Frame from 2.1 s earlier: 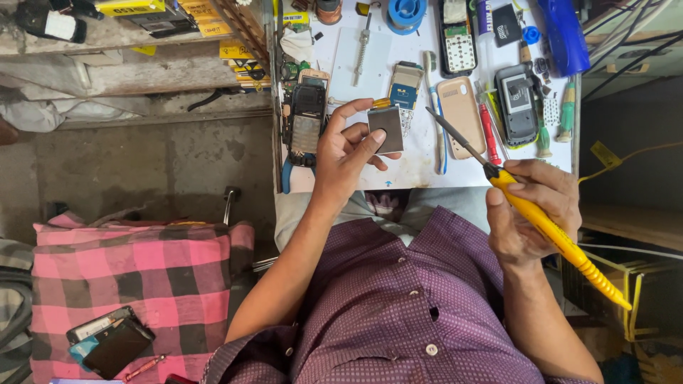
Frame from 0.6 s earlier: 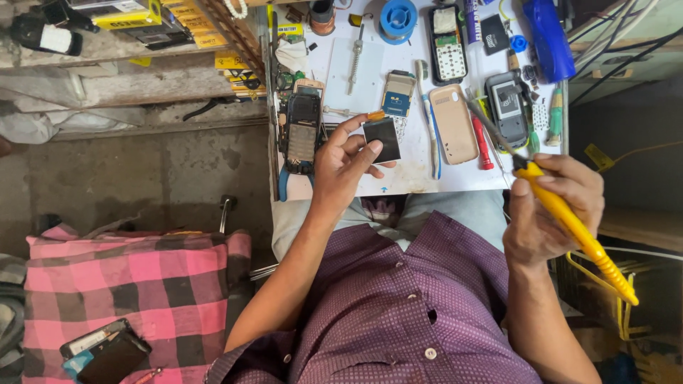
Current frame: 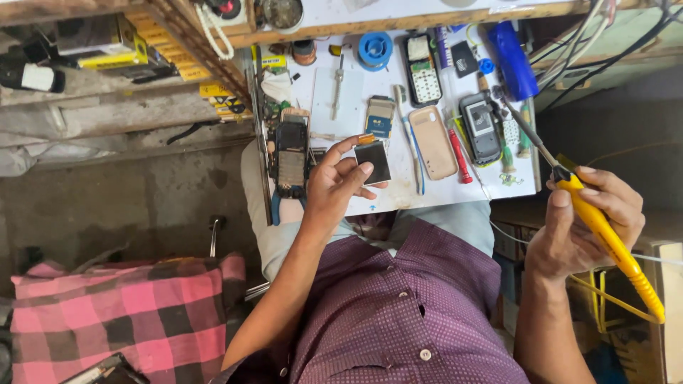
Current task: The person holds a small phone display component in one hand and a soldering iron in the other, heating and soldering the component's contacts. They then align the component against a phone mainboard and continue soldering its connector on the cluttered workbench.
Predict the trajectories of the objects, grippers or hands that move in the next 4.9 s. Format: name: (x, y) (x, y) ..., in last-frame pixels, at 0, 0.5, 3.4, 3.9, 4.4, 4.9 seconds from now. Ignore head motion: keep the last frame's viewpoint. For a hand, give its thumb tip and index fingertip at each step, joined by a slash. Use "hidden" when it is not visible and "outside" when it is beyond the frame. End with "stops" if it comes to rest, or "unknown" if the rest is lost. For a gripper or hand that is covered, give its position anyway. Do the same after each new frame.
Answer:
yellow soldering iron: (586, 211) (635, 185) hidden hidden hidden hidden
small phone display with orange flex connector: (372, 163) (372, 138) (362, 159) (366, 154) (425, 152) (465, 144)
left hand: (367, 167)/(363, 137) (368, 141)/(364, 112) (360, 163)/(356, 155) (361, 157)/(356, 152) (382, 151)/(369, 128) (392, 141)/(371, 90)
right hand: (563, 186)/(596, 194) (609, 160)/(640, 173) outside (425, 154)/(420, 149) (429, 150)/(427, 152) (474, 142)/(469, 139)

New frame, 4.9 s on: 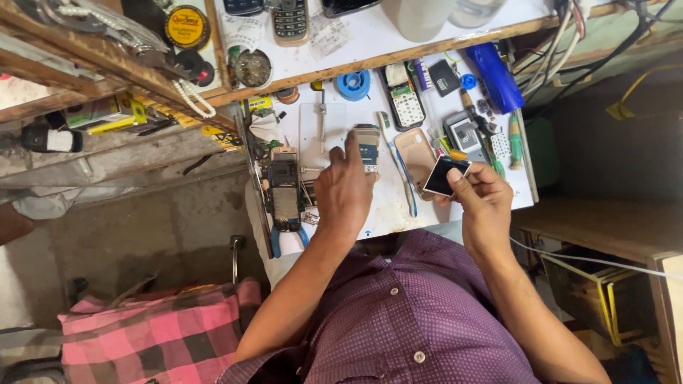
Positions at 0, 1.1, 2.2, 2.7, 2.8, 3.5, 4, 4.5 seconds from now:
small phone display with orange flex connector: (446, 176) (451, 169) (407, 140) (407, 155) (405, 156) (391, 172) (410, 164) (386, 169)
blue phone mainboard with white keypad: (367, 154) (356, 148) (368, 160) (355, 156) stops
left hand: (376, 175)/(349, 130) (354, 163)/(336, 133) (365, 177)/(359, 162) (355, 170)/(347, 159) (353, 169)/(345, 156) (355, 172)/(353, 158) (355, 171)/(356, 157) (355, 169)/(356, 149)
right hand: (453, 174)/(450, 170) (456, 176)/(452, 167) (410, 156)/(408, 145) (414, 165)/(429, 140) (410, 167)/(421, 142) (400, 179)/(401, 161) (411, 166)/(418, 154) (395, 179)/(395, 172)

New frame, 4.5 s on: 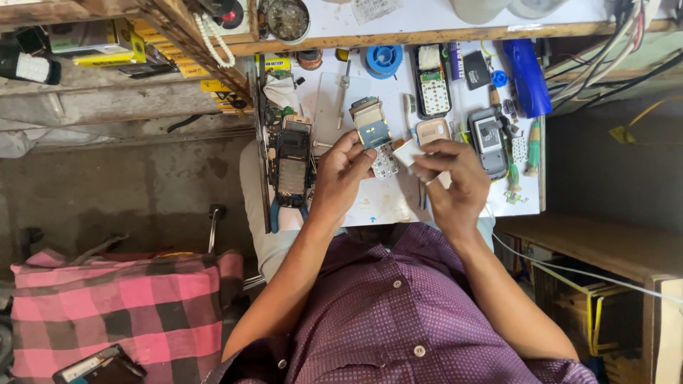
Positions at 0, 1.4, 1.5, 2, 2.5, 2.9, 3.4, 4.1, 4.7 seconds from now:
small phone display with orange flex connector: (411, 156) (387, 172) (388, 167) (384, 167) (383, 168) stops
left hand: (375, 152)/(378, 130) (378, 150)/(375, 121) (379, 145)/(376, 116) (379, 144)/(377, 115) (378, 145)/(376, 117) (376, 145)/(375, 116) (375, 144)/(374, 117) (378, 150)/(379, 124) (379, 150)/(380, 127)
right hand: (417, 168)/(422, 159) (389, 192)/(386, 168) (390, 189)/(386, 165) (381, 189)/(383, 163) (380, 191)/(384, 159) (381, 192)/(382, 161) (382, 193)/(380, 165) (397, 182)/(386, 163) (396, 182)/(384, 164)

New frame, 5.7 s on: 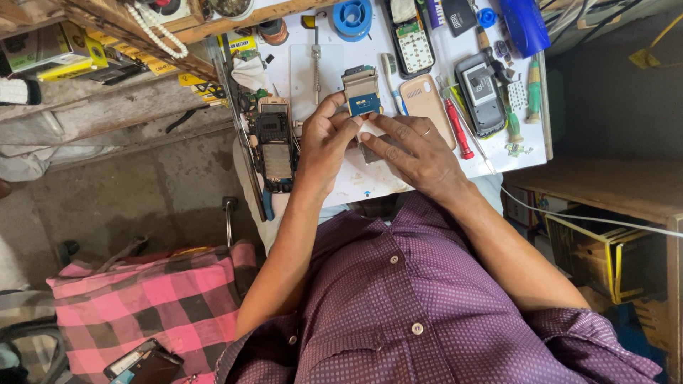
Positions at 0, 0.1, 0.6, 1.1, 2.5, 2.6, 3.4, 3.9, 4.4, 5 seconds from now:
small phone display with orange flex connector: (370, 141) (370, 141) (371, 142) (371, 142) (371, 145) (371, 145) (370, 144) (375, 144) (381, 147) (384, 148)
blue phone mainboard with white keypad: (364, 106) (364, 105) (365, 106) (365, 106) (364, 109) (364, 108) (361, 108) (369, 108) (377, 110) (381, 109)
left hand: (359, 117)/(359, 94) (360, 117)/(360, 93) (361, 118)/(361, 93) (360, 119)/(362, 96) (360, 121)/(360, 97) (361, 120)/(361, 96) (361, 118)/(355, 96) (368, 117)/(365, 95) (375, 119)/(367, 92) (377, 121)/(376, 94)
right hand: (383, 152)/(363, 133) (384, 151)/(363, 132) (384, 153)/(364, 134) (383, 153)/(363, 135) (381, 157)/(363, 137) (381, 157)/(363, 136) (370, 178)/(364, 141) (397, 126)/(401, 102) (390, 123)/(387, 108) (396, 117)/(391, 110)

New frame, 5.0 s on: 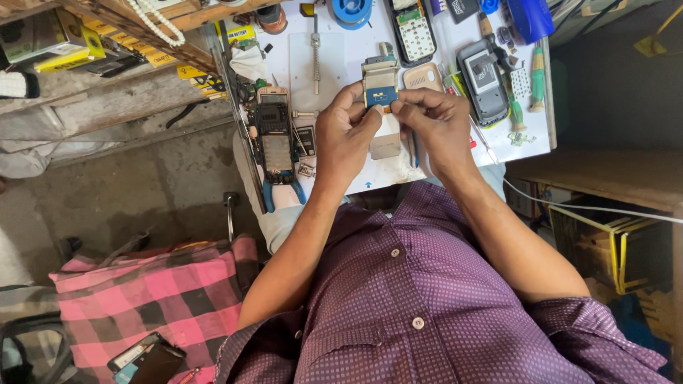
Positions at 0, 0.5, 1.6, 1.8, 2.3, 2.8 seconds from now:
small phone display with orange flex connector: (384, 137) (385, 134) (385, 107) stops
blue phone mainboard with white keypad: (381, 97) (381, 97) (380, 68) stops
left hand: (377, 109)/(375, 82) (379, 108)/(377, 82) (378, 79)/(372, 51) stops
right hand: (397, 105)/(391, 97) (396, 105)/(395, 100) (397, 76)/(392, 66) (394, 81)/(389, 68) (393, 81)/(392, 71) (392, 81)/(392, 73)

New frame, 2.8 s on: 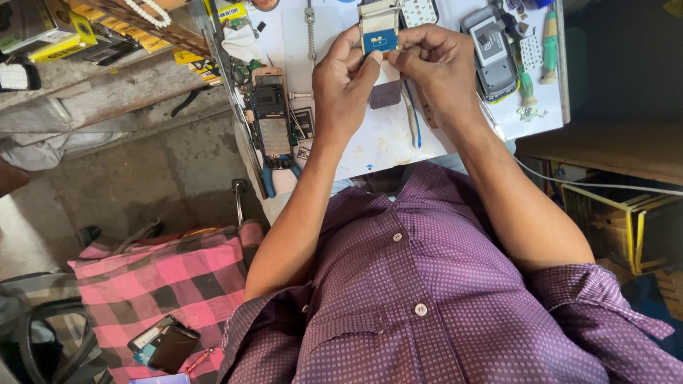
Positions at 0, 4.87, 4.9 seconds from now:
small phone display with orange flex connector: (385, 84) (379, 109) (380, 109)
blue phone mainboard with white keypad: (380, 42) (372, 76) (371, 75)
left hand: (377, 54)/(372, 23) (370, 87)/(364, 62) (370, 86)/(364, 61)
right hand: (391, 53)/(391, 44) outside outside

